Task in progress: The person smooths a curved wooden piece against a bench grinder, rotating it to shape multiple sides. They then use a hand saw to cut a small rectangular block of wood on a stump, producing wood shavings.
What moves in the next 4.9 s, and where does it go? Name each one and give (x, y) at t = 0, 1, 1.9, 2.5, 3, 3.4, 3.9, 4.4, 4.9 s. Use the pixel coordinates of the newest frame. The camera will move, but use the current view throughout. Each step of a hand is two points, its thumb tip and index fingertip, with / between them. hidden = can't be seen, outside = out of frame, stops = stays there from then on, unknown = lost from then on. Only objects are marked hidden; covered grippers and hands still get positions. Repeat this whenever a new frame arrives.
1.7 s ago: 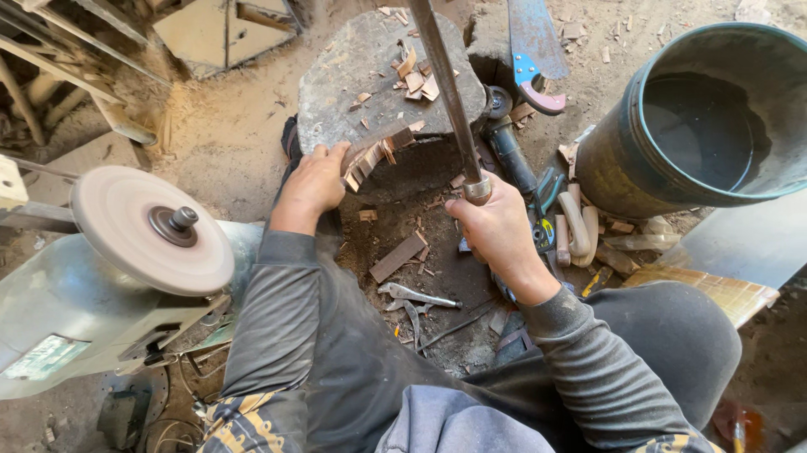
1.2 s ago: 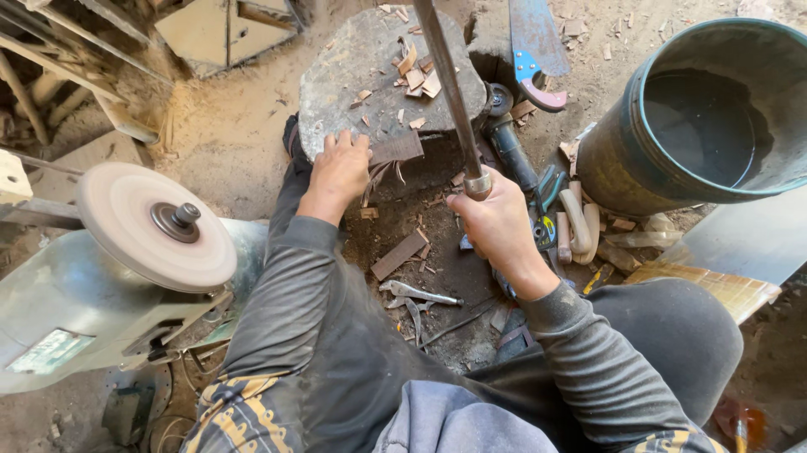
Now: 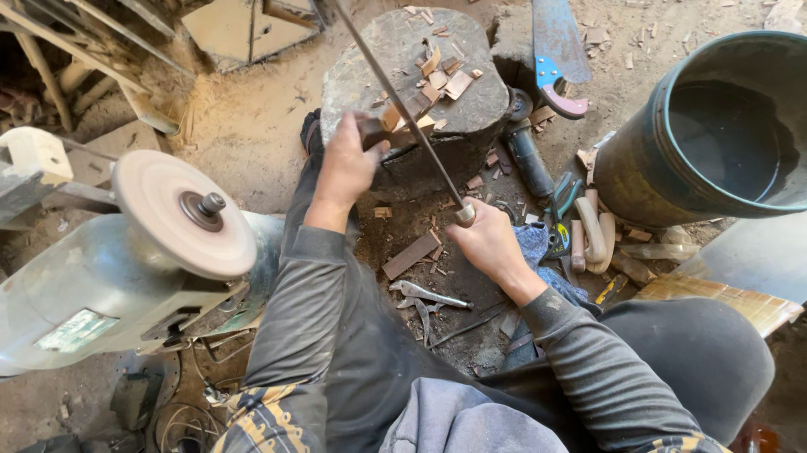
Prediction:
small brown wooden block: (388, 122) (399, 132) (407, 127) (410, 124) (420, 120) (416, 115) (407, 117) (407, 114) (393, 143)
machete with wooden handle: (410, 123) (373, 124) (484, 71) (395, 97) (385, 138) (381, 134) (402, 89) (472, 77) (473, 86)
left hand: (388, 146)/(368, 123) (396, 160)/(359, 138) (400, 159)/(369, 144) (399, 160)/(374, 146) (405, 157)/(371, 139) (396, 165)/(370, 138) (399, 151)/(371, 140) (400, 150)/(374, 141) (369, 190)/(376, 152)
right hand: (450, 228)/(458, 225) (403, 218)/(417, 214) (424, 201)/(434, 203) (423, 209)/(433, 210) (434, 219)/(439, 218) (436, 211)/(441, 212) (430, 190)/(447, 195) (495, 173)/(496, 176) (470, 195)/(490, 196)

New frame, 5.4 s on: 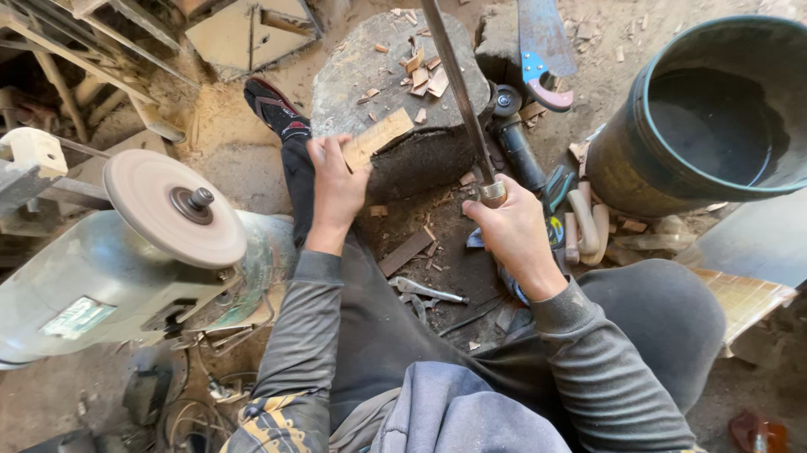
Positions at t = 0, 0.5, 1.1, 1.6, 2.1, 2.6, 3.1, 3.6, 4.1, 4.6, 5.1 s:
small brown wooden block: (376, 138) (368, 134) (375, 143) (374, 144) (376, 152) (371, 173) (372, 149) (378, 180) (375, 138) (347, 129) (348, 127)
machete with wooden handle: (463, 101) (405, 137) (392, 135) (410, 95) (398, 129) (403, 150) (403, 142) (415, 114) (427, 117) (414, 119) (389, 131)
left hand: (365, 167)/(345, 139) (371, 142)/(355, 117) (377, 153)/(369, 143) (373, 160)/(365, 143) (375, 166)/(366, 142) (371, 165)/(365, 141) (367, 170)/(359, 149) (367, 188)/(369, 187) (359, 143)/(377, 134) (349, 125)/(304, 108) (353, 139)/(328, 130)
right hand: (467, 203)/(480, 206) (444, 227)/(454, 224) (432, 207)/(436, 205) (423, 195)/(438, 203) (433, 207)/(440, 208) (426, 209)/(437, 207) (439, 204)/(447, 207) (428, 199)/(442, 198) (439, 204)/(454, 207) (438, 211)/(450, 214) (428, 212)/(437, 207)

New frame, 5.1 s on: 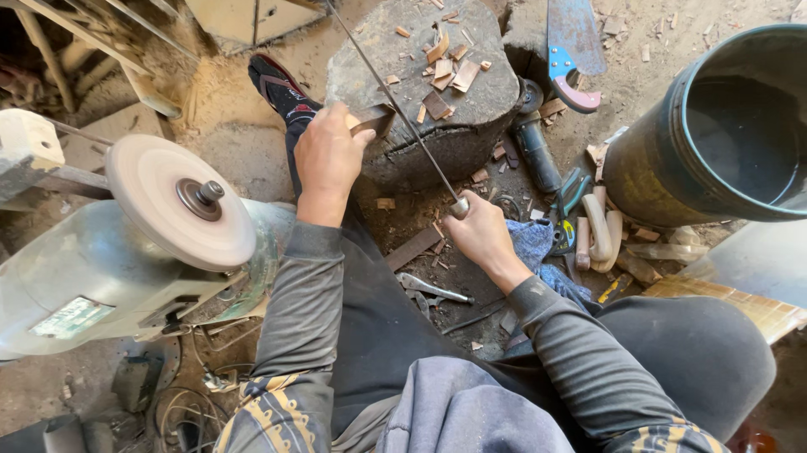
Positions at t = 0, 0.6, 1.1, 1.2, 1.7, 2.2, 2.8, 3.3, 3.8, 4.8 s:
small brown wooden block: (367, 122) (360, 136) (370, 129) (363, 122) (371, 141) (369, 141) (380, 139) (395, 134) stops
machete with wooden handle: (410, 128) (406, 133) (471, 173) (414, 129) (402, 114) (408, 125) (425, 109) (436, 107) (412, 120) (413, 129)
left hand: (372, 135)/(346, 124) (371, 146)/(355, 124) (368, 143)/(347, 125) (365, 140)/(347, 118) (350, 170)/(347, 157) (351, 167)/(350, 158) (373, 164)/(359, 139) (369, 157)/(370, 138) (370, 147)/(372, 145) (372, 136)/(373, 136)
right hand: (445, 215)/(454, 211) (440, 214)/(449, 216) (444, 185)/(457, 189) (448, 200)/(456, 190) (434, 198)/(445, 193) (442, 212)/(452, 211) (446, 200)/(458, 199) (448, 197)/(467, 203) (449, 209)/(456, 211) (451, 198)/(456, 188)

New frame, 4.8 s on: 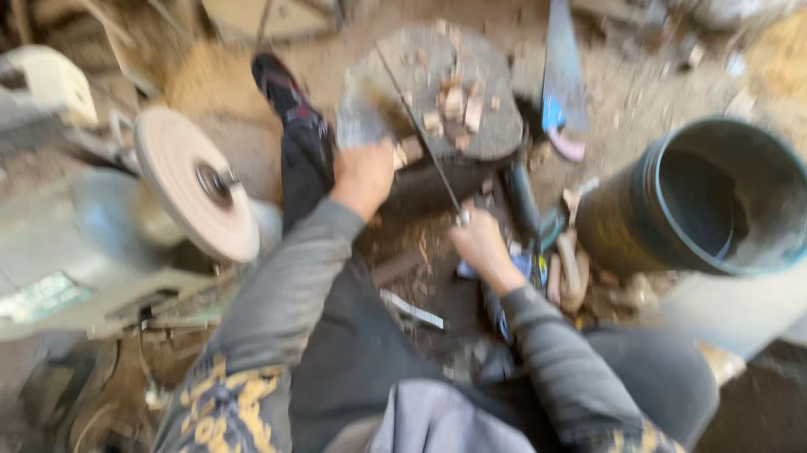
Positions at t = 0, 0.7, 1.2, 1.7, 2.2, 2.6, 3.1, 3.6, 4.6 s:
small brown wooden block: (403, 152) (401, 150) (396, 200) (373, 260) (389, 209) (335, 174) (399, 153) (355, 237) (320, 254)
machete with wooden handle: (425, 146) (430, 147) (455, 106) (435, 131) stops
left hand: (385, 146)/(385, 146) (377, 155)/(376, 147) (407, 204)/(411, 200) (356, 262)/(404, 283) (179, 312)/(211, 307) (194, 336)/(226, 326) (158, 378)/(197, 379) (385, 321)/(375, 340) (350, 273)/(373, 291)
right hand: (454, 217)/(461, 208) (454, 214)/(460, 214) (456, 168)/(476, 153) (359, 237)/(350, 217) (385, 155)/(374, 157) (317, 126)/(310, 116) (422, 60)/(408, 80) (340, 167)/(334, 163) (291, 214)/(291, 215)

